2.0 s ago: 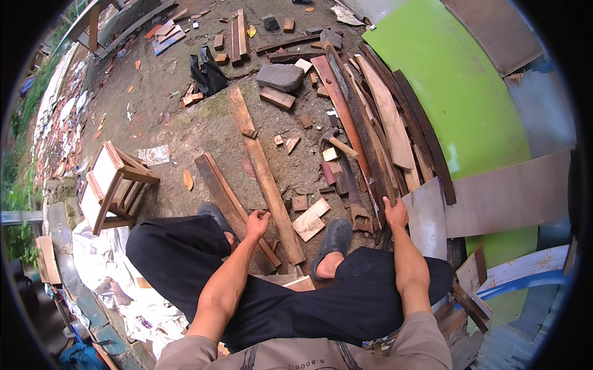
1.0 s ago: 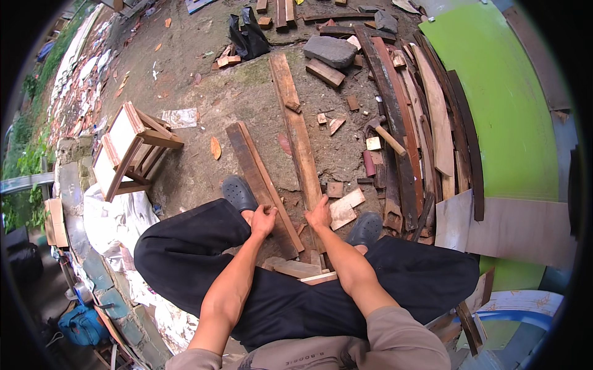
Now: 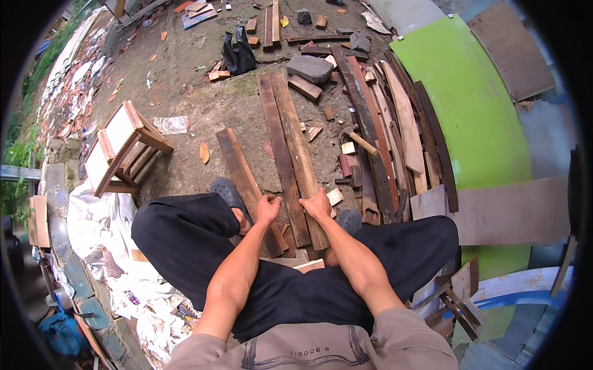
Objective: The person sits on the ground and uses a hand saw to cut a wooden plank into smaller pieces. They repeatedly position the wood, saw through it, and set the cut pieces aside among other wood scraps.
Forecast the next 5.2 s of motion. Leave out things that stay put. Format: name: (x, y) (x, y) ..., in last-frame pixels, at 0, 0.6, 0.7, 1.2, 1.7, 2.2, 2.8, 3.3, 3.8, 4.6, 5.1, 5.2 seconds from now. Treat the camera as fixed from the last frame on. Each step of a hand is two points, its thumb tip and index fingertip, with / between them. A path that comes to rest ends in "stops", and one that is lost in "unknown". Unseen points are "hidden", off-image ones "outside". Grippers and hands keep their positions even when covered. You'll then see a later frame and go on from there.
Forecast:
long light wooden plank: (298, 155) (283, 150) (283, 151) (294, 151) (284, 149) stops
long dark wooden plank: (281, 157) (281, 157) (281, 157) (281, 157) (274, 150) (273, 145) (266, 143) (270, 151) stops
short light-brown wooden plank: (255, 188) (255, 188) (255, 188) (255, 188) (255, 186) (253, 184) (250, 192) (256, 187) (263, 179) (274, 156) (280, 171) (281, 180)
short dark plank with a grey side: (246, 190) (246, 190) (246, 190) (248, 192) (247, 194) (245, 190) (242, 199) (247, 194) (253, 183) (259, 161) (275, 180) (275, 189)
left hand: (279, 198)/(271, 197) (252, 202)/(245, 200) (249, 206)/(243, 204) (259, 214)/(240, 214) (266, 205)/(242, 208) (269, 204)/(240, 205) (261, 205)/(239, 204) (261, 197)/(249, 196) (267, 187)/(257, 184) (248, 156)/(262, 155) stops
right hand: (302, 203)/(319, 192) (289, 196)/(306, 184) (291, 197)/(309, 184) (296, 204)/(315, 194) (289, 209)/(307, 194) (286, 218)/(310, 196) (275, 202)/(292, 184) (258, 225)/(261, 217) (266, 218)/(271, 204) (274, 210)/(283, 184) (304, 222)/(305, 198) (304, 223)/(305, 200)

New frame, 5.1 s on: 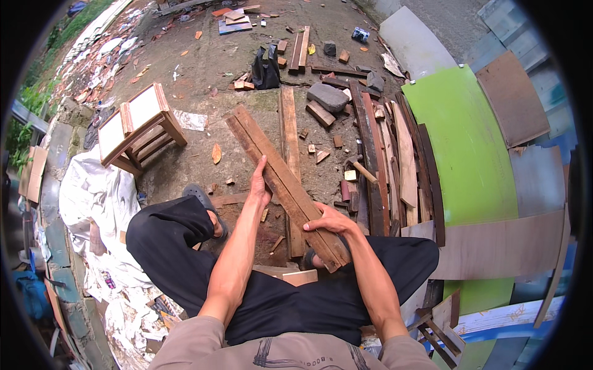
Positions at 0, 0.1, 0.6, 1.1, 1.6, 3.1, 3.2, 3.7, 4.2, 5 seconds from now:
short light-brown wooden plank: (289, 180) (288, 189) (280, 194) (263, 183) (268, 182) (294, 197) (299, 194) (307, 170) (264, 186) (245, 196)
short dark plank with a grey side: (281, 190) (279, 198) (272, 204) (254, 195) (256, 189) (280, 203) (281, 199) (290, 174) (249, 188) (234, 203)
dark brown wooden beam with nails: (435, 183) (435, 183) (435, 183) (435, 183) (435, 183) (430, 173) (429, 171) (430, 182) (405, 135) (317, 140)
left hand: (262, 156)/(276, 158) (262, 160)/(274, 161) (247, 171)/(257, 173) (247, 175)/(243, 177) (258, 173)/(247, 175) (280, 165)/(281, 173) (288, 164)/(288, 171) (303, 151)/(292, 151) (259, 170)/(245, 168) (231, 179)/(224, 177)
right hand: (305, 229)/(306, 210) (305, 229)/(306, 211) (314, 229)/(318, 221) (314, 224)/(317, 228) (309, 230)/(315, 226) (428, 212)/(443, 206) (428, 213)/(442, 208) (430, 208)/(440, 206) (437, 173)/(441, 164) (390, 163)/(391, 143)

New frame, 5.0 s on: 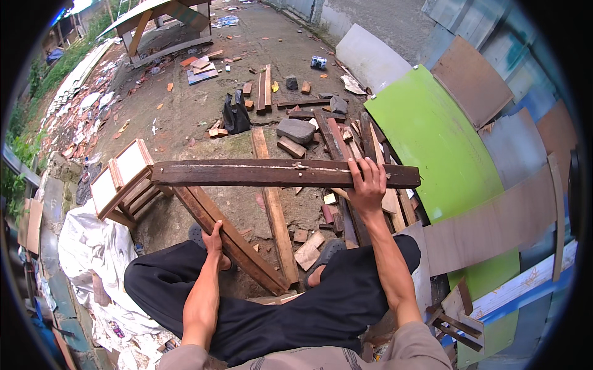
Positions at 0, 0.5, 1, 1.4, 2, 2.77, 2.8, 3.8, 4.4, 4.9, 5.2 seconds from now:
short light-brown wooden plank: (233, 235) (238, 236) (238, 236) (241, 235) (240, 231) (243, 235) (243, 235) (242, 236) (234, 233) (242, 240) (247, 240)
short dark plank with a grey side: (225, 242) (229, 241) (229, 241) (230, 238) (229, 234) (221, 243) (220, 242) (215, 230) stops
dark brown wooden beam with nails: (287, 173) (291, 172) (293, 174) (290, 173) (282, 163) (265, 184) (264, 183) (259, 179) (258, 219) (257, 224) (256, 224)
left hand: (218, 221)/(212, 220) (224, 222)/(213, 220) (229, 224)/(214, 222) (234, 223)/(217, 222) (238, 219)/(216, 222) (223, 229)/(204, 237) (221, 227)/(201, 235) (254, 242)/(231, 236) (225, 223)/(238, 226) (235, 234)/(249, 237) (245, 227)/(255, 237)
right hand: (356, 179)/(351, 160) (348, 182)/(345, 163) (352, 184)/(348, 166) (353, 188)/(349, 169) (326, 199)/(334, 184) (299, 213)/(307, 209) (297, 213)/(306, 208) (291, 210)/(297, 209) (270, 218)/(271, 225) (269, 228)/(264, 231) (261, 240)/(267, 231)

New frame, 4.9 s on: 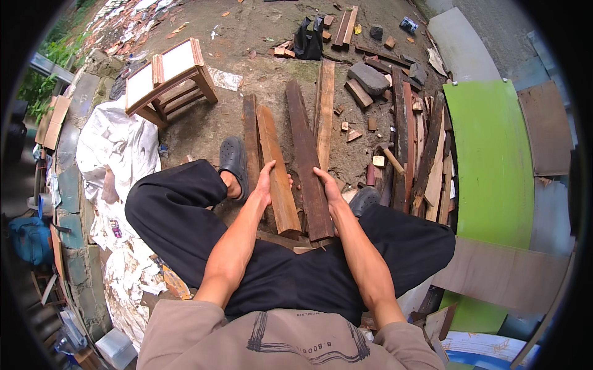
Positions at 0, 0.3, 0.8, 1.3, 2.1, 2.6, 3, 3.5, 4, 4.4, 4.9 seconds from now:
short light-brown wooden plank: (277, 170) (283, 172) (279, 172) (289, 167) (290, 160) (288, 162) (288, 166) (292, 169) stops
left hand: (272, 161)/(285, 169) (286, 158)/(291, 171) (285, 162)/(292, 170) (297, 158)/(296, 167) (301, 151)/(298, 159) (296, 152)/(298, 159) (298, 163)/(304, 168) (303, 173)/(306, 177) (308, 176)/(309, 179) (310, 178)/(300, 180) (310, 181)/(283, 175)
right hand: (313, 168)/(305, 169) (298, 177)/(307, 170) (295, 186)/(295, 183) (299, 182)/(301, 177) (301, 166)/(298, 170) (298, 167)/(293, 172) (294, 184)/(300, 175) (298, 194)/(308, 181) (294, 201)/(317, 181) (294, 206)/(319, 181) (297, 205)/(305, 186)

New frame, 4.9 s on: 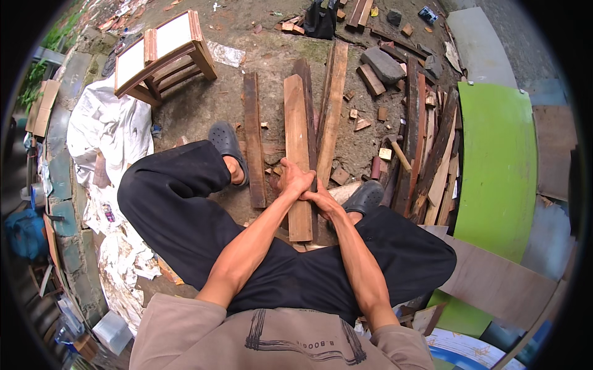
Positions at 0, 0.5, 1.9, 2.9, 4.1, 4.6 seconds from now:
short dark plank with a grey side: (253, 139) (253, 139) (253, 139) (253, 140) (253, 148) (282, 124)
dark brown wooden beam with nails: (311, 148) (305, 143) (300, 146) (304, 144) (302, 141) (303, 135)
left hand: (313, 173)/(285, 163) (310, 170)/(280, 156) (313, 127)/(289, 112) (262, 172)/(245, 157) (257, 160)/(260, 154) (283, 147)/(282, 137)
right hand: (299, 198)/(307, 175) (294, 197)/(296, 177) (296, 192)/(292, 184) (300, 192)/(297, 187) (297, 182)/(305, 170) (286, 176)/(303, 153)

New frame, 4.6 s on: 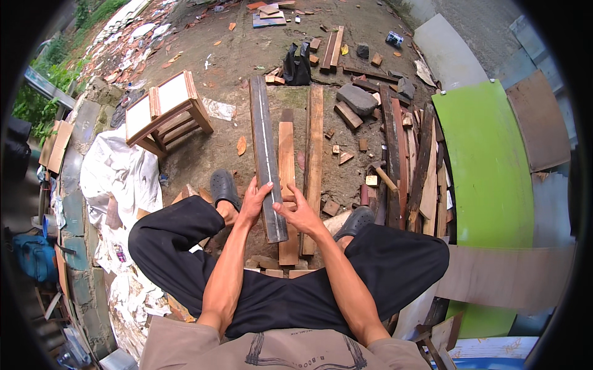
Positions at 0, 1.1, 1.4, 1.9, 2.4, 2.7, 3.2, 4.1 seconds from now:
short light-brown wooden plank: (287, 183) (275, 192) (275, 192) (274, 194) (285, 194) (290, 195) (304, 187) (310, 188)
short dark plank with a grey side: (266, 162) (446, 206) (446, 210) stops
dark brown wooden beam with nails: (287, 171) (284, 177) (284, 181) (283, 180) (285, 183) (285, 188) (293, 192) (297, 183)
left hand: (271, 183)/(271, 176) (278, 187)/(267, 194) (279, 185)/(279, 198) (275, 183)/(275, 193) (273, 198)/(293, 207) (277, 198)/(296, 207) (295, 181)/(300, 190) (303, 185)/(302, 180)
right hand: (275, 206)/(290, 187) (437, 238)/(453, 222) (439, 235)/(449, 227) (293, 215)/(306, 210) (275, 232)/(302, 218) (286, 229)/(300, 224) (312, 209)/(307, 210) (309, 225)/(313, 215)

